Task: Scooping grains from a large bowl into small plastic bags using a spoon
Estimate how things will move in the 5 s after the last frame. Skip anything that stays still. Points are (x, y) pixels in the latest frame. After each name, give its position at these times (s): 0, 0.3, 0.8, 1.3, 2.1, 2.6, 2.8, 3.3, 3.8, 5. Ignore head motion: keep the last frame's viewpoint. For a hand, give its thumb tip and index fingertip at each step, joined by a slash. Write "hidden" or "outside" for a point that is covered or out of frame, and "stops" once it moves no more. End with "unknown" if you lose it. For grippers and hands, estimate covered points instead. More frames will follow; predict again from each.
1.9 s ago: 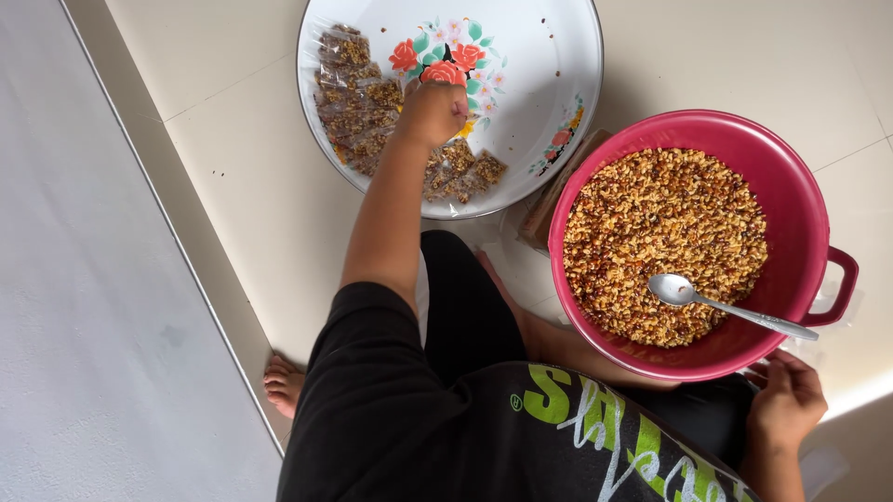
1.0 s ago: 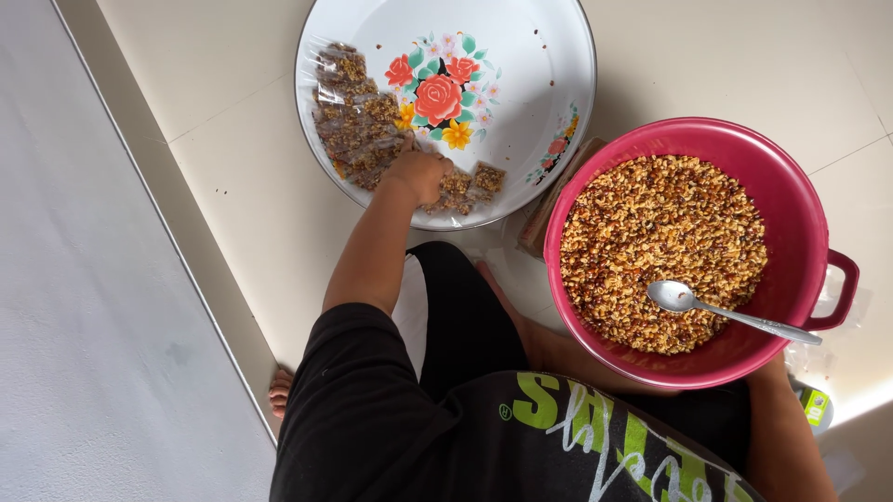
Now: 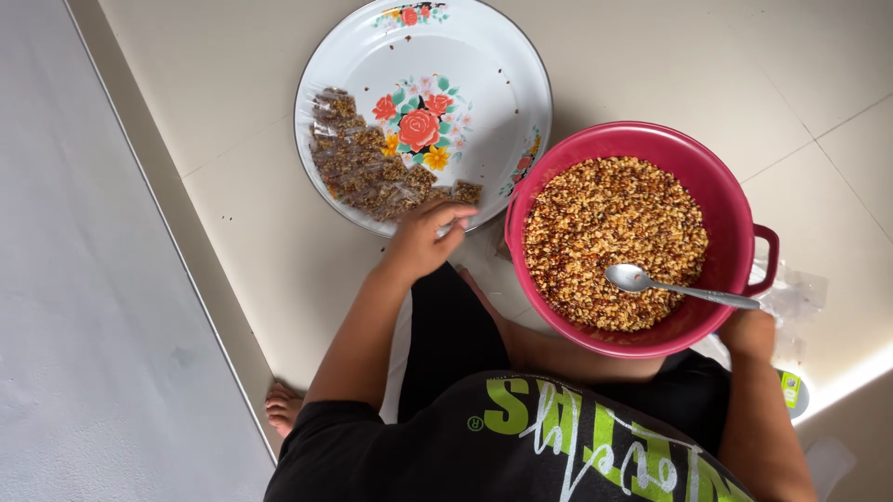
metal spoon: (677, 289) (677, 289) (677, 289) (677, 289) (677, 289) (677, 289) (677, 289) (677, 289) (672, 288) (724, 289)
small clear plastic bag: hidden (846, 302) (649, 281) (620, 291) (618, 290) (628, 289) (630, 282) (624, 267) (615, 238) (618, 246)
left hand: (462, 223)/(478, 211) (603, 276)/(620, 256) (650, 266)/(658, 251) (629, 273)/(630, 269) (629, 298)/(657, 274) (617, 305)/(660, 283) (617, 311)/(643, 289) (623, 292)/(643, 250) (624, 261)/(628, 223) (626, 270)/(633, 224)
right hand: (788, 300)/(787, 291) (867, 319)/(871, 313) (658, 292)/(654, 283) (640, 281)/(638, 266) (633, 283)/(639, 280) (633, 296)/(636, 279) (646, 300)/(648, 305) (750, 288)/(757, 284) (716, 302)/(734, 299) (794, 290)/(779, 291)

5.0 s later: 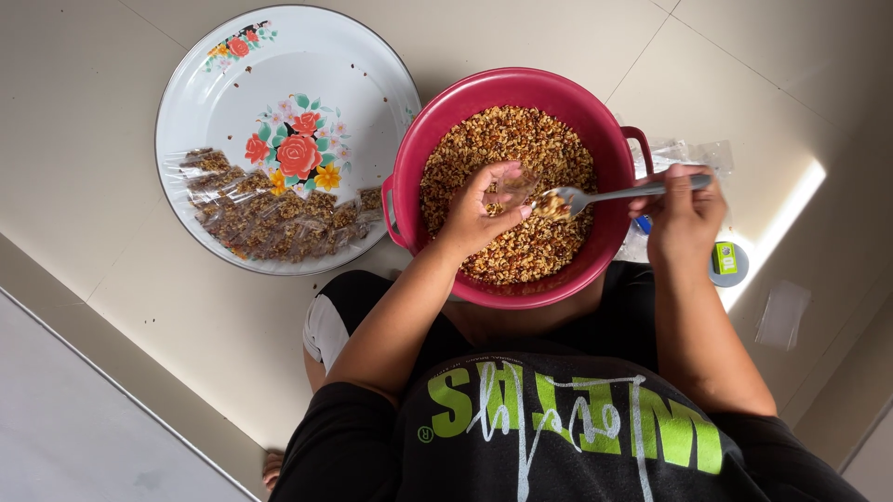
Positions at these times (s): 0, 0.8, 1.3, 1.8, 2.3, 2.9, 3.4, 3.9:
metal spoon: (624, 192) (632, 189) (626, 193) (607, 189) (636, 182) (607, 212) (663, 166) (647, 161)
small clear plastic bag: (513, 192) (522, 206) (526, 206) (534, 214) (525, 191) (524, 202) (528, 213) (533, 218)
left hand: (529, 212)/(518, 166) (535, 229)/(533, 182) (534, 229)/(532, 182) (539, 246)/(540, 211) (527, 214)/(513, 191) (518, 219)/(528, 188) (529, 233)/(536, 197) (531, 235)/(541, 206)
right hand: (683, 168)/(672, 174) (688, 174)/(672, 173) (675, 182)/(663, 178) (650, 180)/(637, 178) (689, 173)/(673, 178) (648, 183)/(634, 194) (732, 134)/(714, 149) (702, 128)/(689, 143)

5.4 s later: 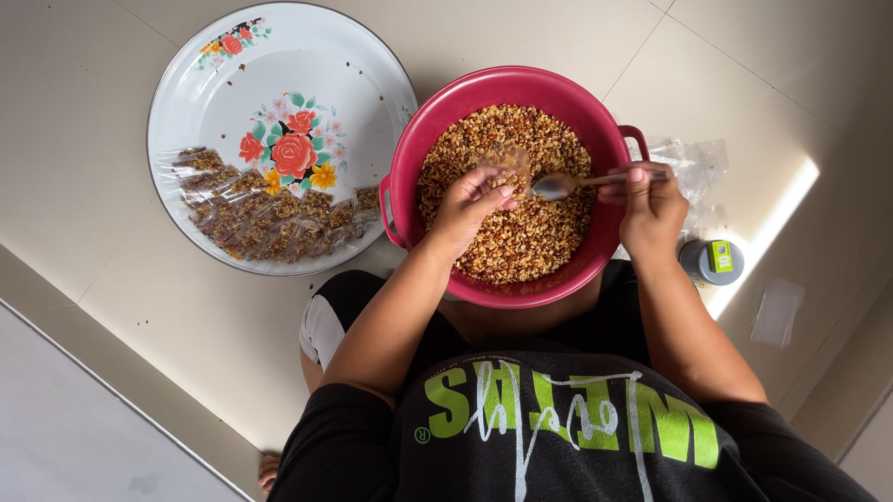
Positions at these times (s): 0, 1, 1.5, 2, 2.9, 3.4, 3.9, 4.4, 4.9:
metal spoon: (600, 180) (657, 168) (639, 158) (625, 180) (628, 240) stops
small clear plastic bag: (504, 170) (524, 190) (532, 210) (533, 206) (514, 187) (512, 180) (515, 179) (513, 174) (523, 177)
left hand: (511, 192)/(512, 177) (519, 214)/(528, 188) (525, 228)/(540, 205) (527, 224)/(537, 199) (515, 192)/(520, 176) (509, 195)/(516, 168) (509, 187)/(514, 166) stops
right hand: (639, 168)/(626, 173) (719, 140)/(701, 147) (703, 130)/(685, 142) (685, 179)/(668, 176) (725, 466)/(689, 450) (719, 484)/(690, 474) outside/(711, 500) outside/(751, 499) (536, 188)/(546, 162)

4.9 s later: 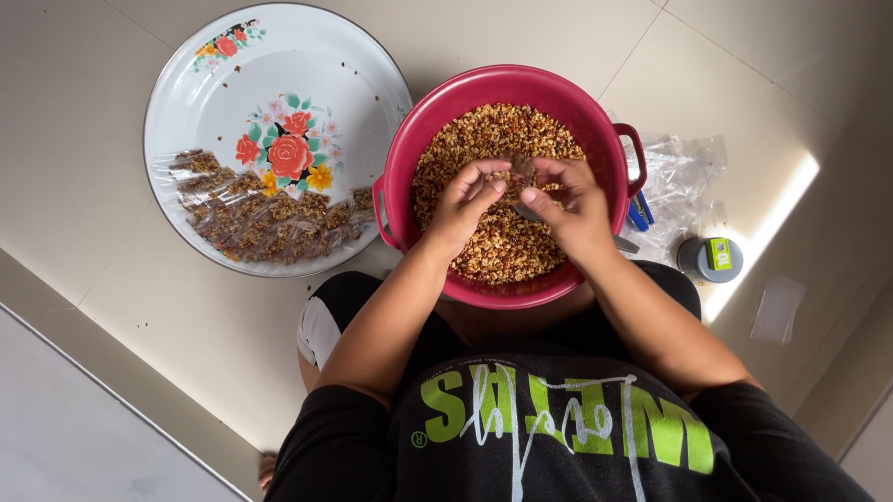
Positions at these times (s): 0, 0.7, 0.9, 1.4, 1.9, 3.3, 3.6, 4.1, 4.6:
small clear plastic bag: (515, 179) (511, 195) (515, 188) (516, 191) (519, 194) (521, 193) (524, 193) (529, 201) (530, 202)
left hand: (504, 184)/(511, 167) (512, 197)/(511, 192) (525, 202)/(524, 186) (520, 208)/(516, 206) (515, 200)/(515, 196) (512, 196)/(514, 191) (516, 196)/(517, 192) (521, 201)/(520, 195) (523, 204)/(524, 191)
right hand: (528, 189)/(537, 163) (517, 193)/(520, 194) (531, 185)/(533, 187) (532, 181)/(532, 181) (521, 199)/(529, 185) (534, 192)/(531, 188) (529, 199)/(529, 193) (518, 214)/(522, 199) (527, 201)/(523, 202)

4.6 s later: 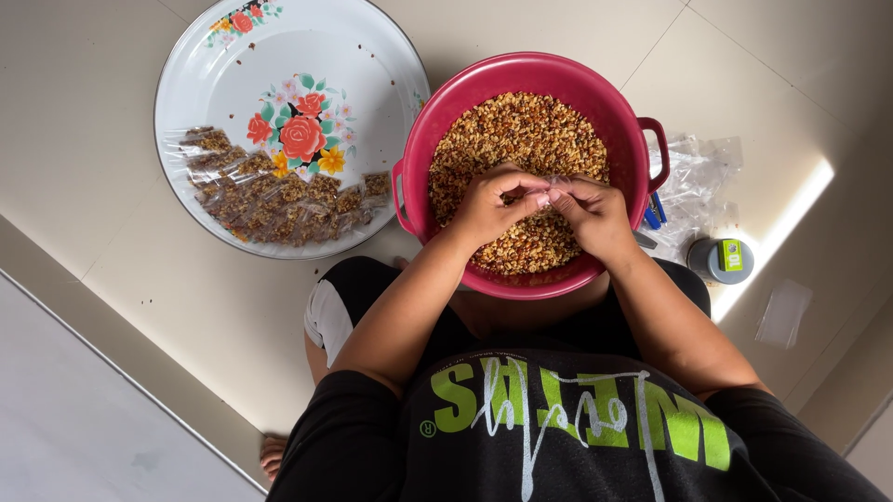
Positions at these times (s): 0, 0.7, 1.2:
small clear plastic bag: (551, 194) (542, 193) (478, 205)
left hand: (544, 196)/(545, 183) (531, 180)/(534, 175) (472, 195)/(468, 194)
right hand: (547, 193)/(543, 194) (524, 204)/(525, 186) (519, 229)/(523, 216)

